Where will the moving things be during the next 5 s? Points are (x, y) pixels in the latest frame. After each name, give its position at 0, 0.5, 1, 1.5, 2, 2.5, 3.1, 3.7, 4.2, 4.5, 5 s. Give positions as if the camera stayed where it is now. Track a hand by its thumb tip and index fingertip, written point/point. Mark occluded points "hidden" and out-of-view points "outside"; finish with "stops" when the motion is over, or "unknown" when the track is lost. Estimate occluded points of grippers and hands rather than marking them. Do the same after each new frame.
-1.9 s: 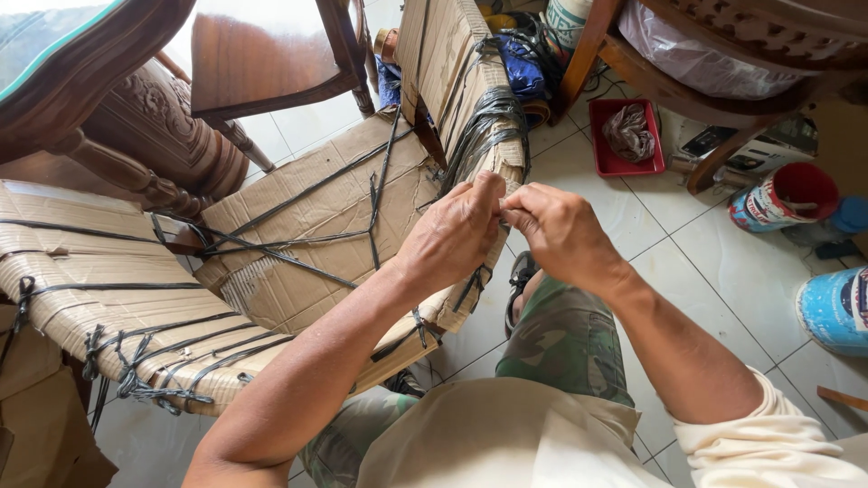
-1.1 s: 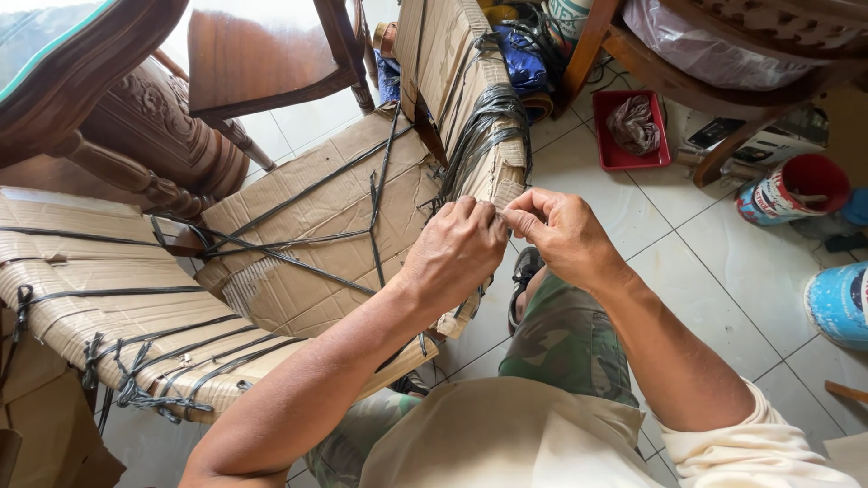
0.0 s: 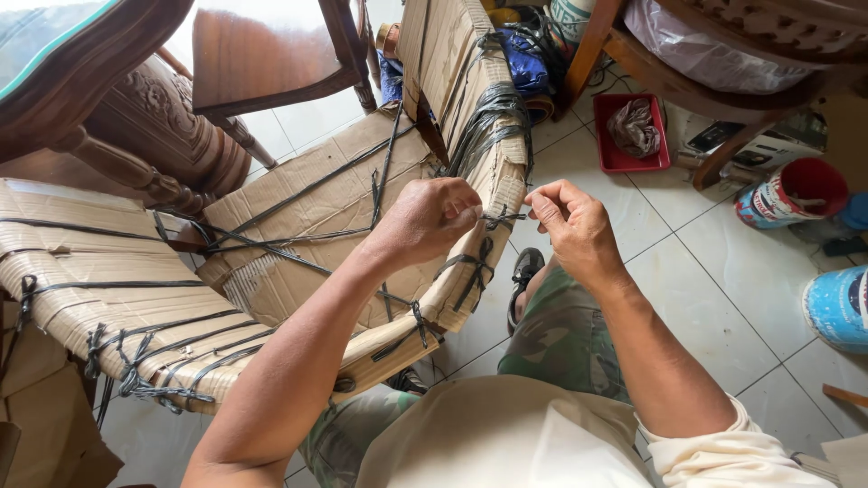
black plastic tying string: (499, 220) (480, 248) stops
black plastic tying string: hidden hidden (509, 126) (414, 145) (344, 117) (299, 118) (327, 146) (332, 154) (307, 145) (266, 135) (274, 155)
left hand: (478, 216)/(475, 209) (462, 212)/(465, 204) (437, 178)/(444, 159) (387, 144)/(401, 154) (285, 124)/(298, 127) (290, 120)/(308, 128) (324, 157)/(330, 146) (324, 164)/(329, 156) (301, 143)/(309, 140) (266, 136)/(276, 133) (245, 132)/(256, 131)
right hand: (535, 197)/(528, 203) (537, 152)/(529, 129) (549, 130)/(548, 121) (445, 161)/(441, 146) (392, 120)/(404, 137) (305, 122)/(317, 122) (325, 105)/(356, 156) (322, 121)/(351, 160) (302, 126)/(295, 129) (282, 183)/(275, 148) (288, 156)/(298, 187)

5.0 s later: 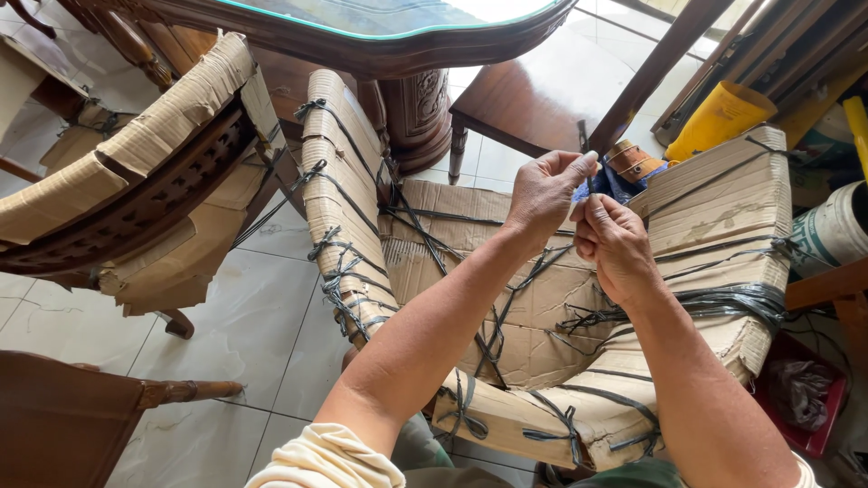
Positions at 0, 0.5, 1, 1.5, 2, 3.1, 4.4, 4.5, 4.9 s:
black plastic tying string: (590, 186) (586, 194) (607, 193) (600, 200) (601, 200) (602, 198) (612, 196) (609, 194) (569, 199)
left hand: (599, 159)/(598, 162) (573, 143)/(575, 155) (606, 176)/(599, 187) (587, 209)/(587, 212) (588, 211)/(578, 208) (581, 209)/(579, 212) (584, 204)/(583, 211) (586, 199)/(583, 203) (537, 188)/(533, 188)
right hand: (595, 193)/(576, 217) (607, 189)/(595, 203) (632, 183)/(614, 200) (633, 184)/(616, 200) (633, 186)/(615, 201) (636, 184)/(620, 199) (643, 187)/(626, 198) (640, 188)/(625, 199) (592, 210)/(590, 213)

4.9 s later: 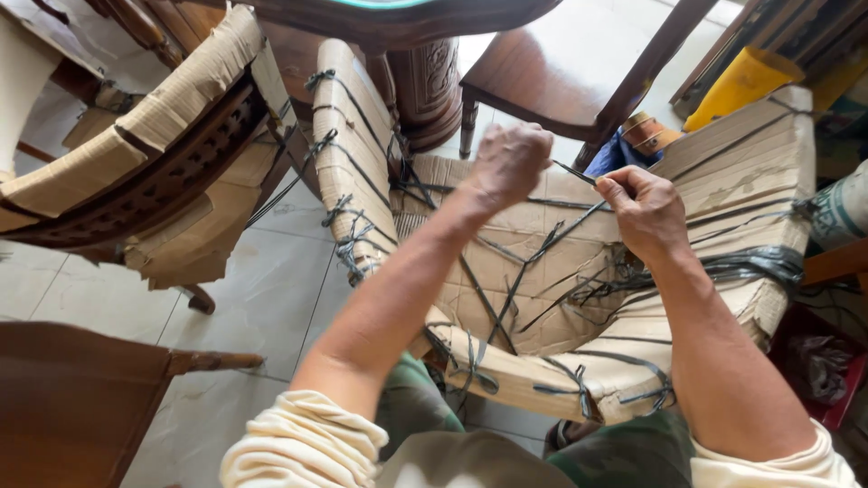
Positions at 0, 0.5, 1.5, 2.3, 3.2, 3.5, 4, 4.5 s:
black plastic tying string: (575, 172) (424, 177) (366, 200) (345, 136) (363, 137) (348, 134) (346, 138) (335, 148)
left hand: (542, 162)/(538, 163) (296, 142)/(303, 147) (288, 166)/(304, 171) (357, 149)/(358, 161) (346, 135)/(350, 156) (344, 134)/(349, 153) (343, 130)/(345, 149) (339, 131)/(344, 147)
right hand: (599, 182)/(597, 185) (537, 198)/(539, 203) (447, 206)/(438, 223) (334, 124)/(341, 133) (385, 121)/(383, 118) (355, 145)/(346, 133) (352, 149)/(354, 139) (340, 158)/(341, 152)

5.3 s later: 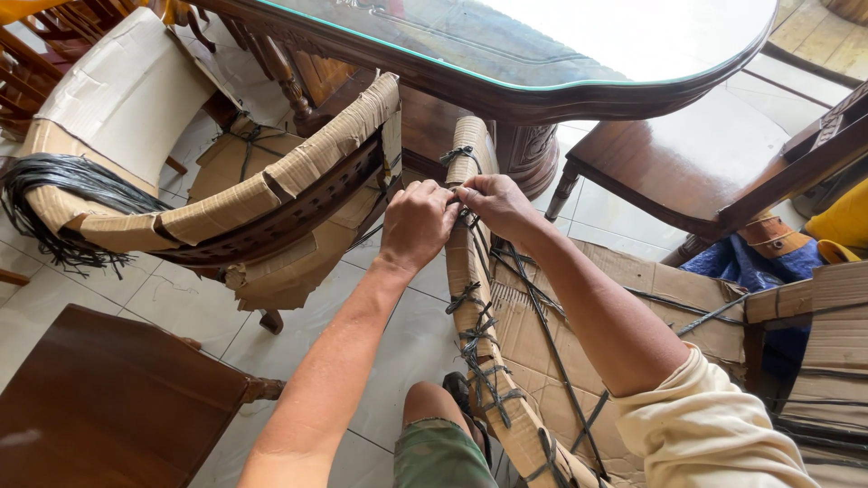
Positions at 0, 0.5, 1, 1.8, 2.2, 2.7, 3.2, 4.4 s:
black plastic tying string: (454, 191) (449, 184) (451, 181) (455, 197) (472, 191) (463, 180) (457, 191) (473, 184)
left hand: (457, 203)/(450, 197) (439, 195)/(436, 197) (446, 170)/(437, 174) (419, 198)/(418, 216) (456, 170)/(453, 184) (462, 194)/(464, 192) (448, 188)/(442, 183) (459, 189)/(464, 195)
right hand: (458, 195)/(456, 205) (456, 191)/(454, 193) (458, 181)/(458, 194) (484, 199)/(487, 213) (496, 179)/(491, 194) (470, 188)/(458, 176) (471, 186)/(471, 203) (469, 194)/(461, 199)

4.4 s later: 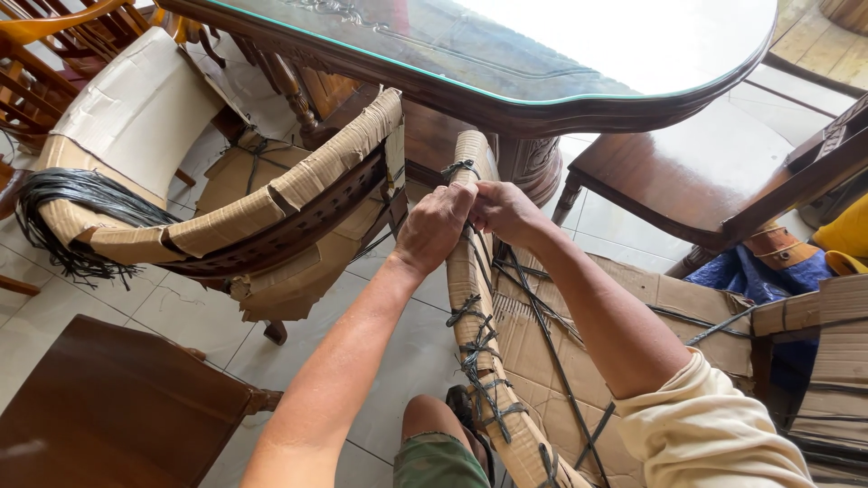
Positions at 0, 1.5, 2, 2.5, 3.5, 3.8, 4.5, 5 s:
left hand: (461, 199)/(466, 205) (499, 205)/(482, 179) (664, 222)/(647, 250) (657, 250)/(664, 264) (681, 256)/(644, 308) (678, 253)/(641, 309) (669, 246)/(641, 314) (667, 247)/(641, 314)
right hand: (472, 204)/(463, 209) (520, 231)/(521, 194) (604, 270)/(604, 246) (610, 301)/(605, 289) (632, 310)/(617, 288) (633, 313)/(609, 273) (625, 312)/(606, 256) (622, 309)/(602, 269)

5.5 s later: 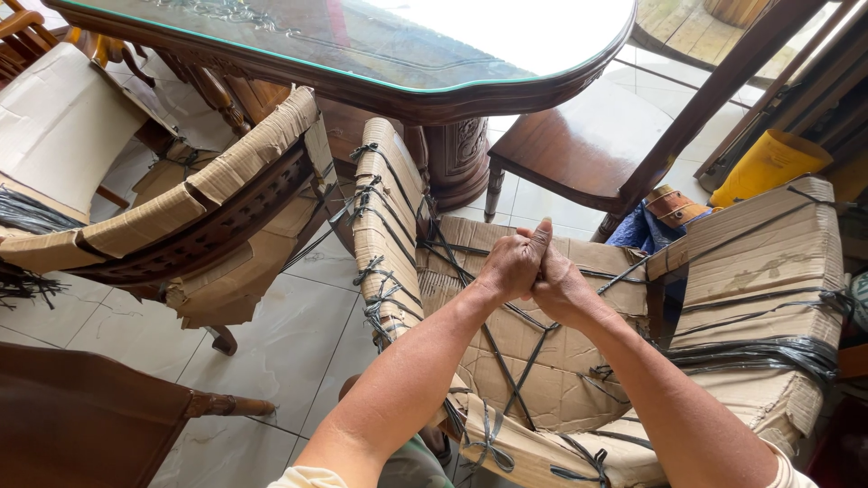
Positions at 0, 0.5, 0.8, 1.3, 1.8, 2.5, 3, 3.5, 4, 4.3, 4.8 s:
black plastic tying string: hidden hidden hidden hidden hidden (789, 338) (591, 300) (563, 249) (556, 233) (555, 229) (555, 226)
left hand: (549, 223)/(544, 281) (549, 225)/(540, 281) (544, 224)/(538, 279) (533, 221)/(523, 265) (535, 223)/(533, 251) (546, 238)/(536, 264) (610, 307)/(636, 267) (535, 246)/(532, 249) (499, 219)/(500, 223) (495, 212)/(497, 216) (492, 209)/(493, 213)
right hand: (523, 280)/(516, 266) (519, 288)/(513, 277) (520, 288)/(512, 288) (512, 266)/(517, 233) (790, 342)/(784, 327) (821, 324)/(820, 335) (606, 291)/(600, 277) (599, 270)/(592, 272) (617, 258)/(615, 259) (616, 259)/(615, 263) (627, 252)/(623, 264)

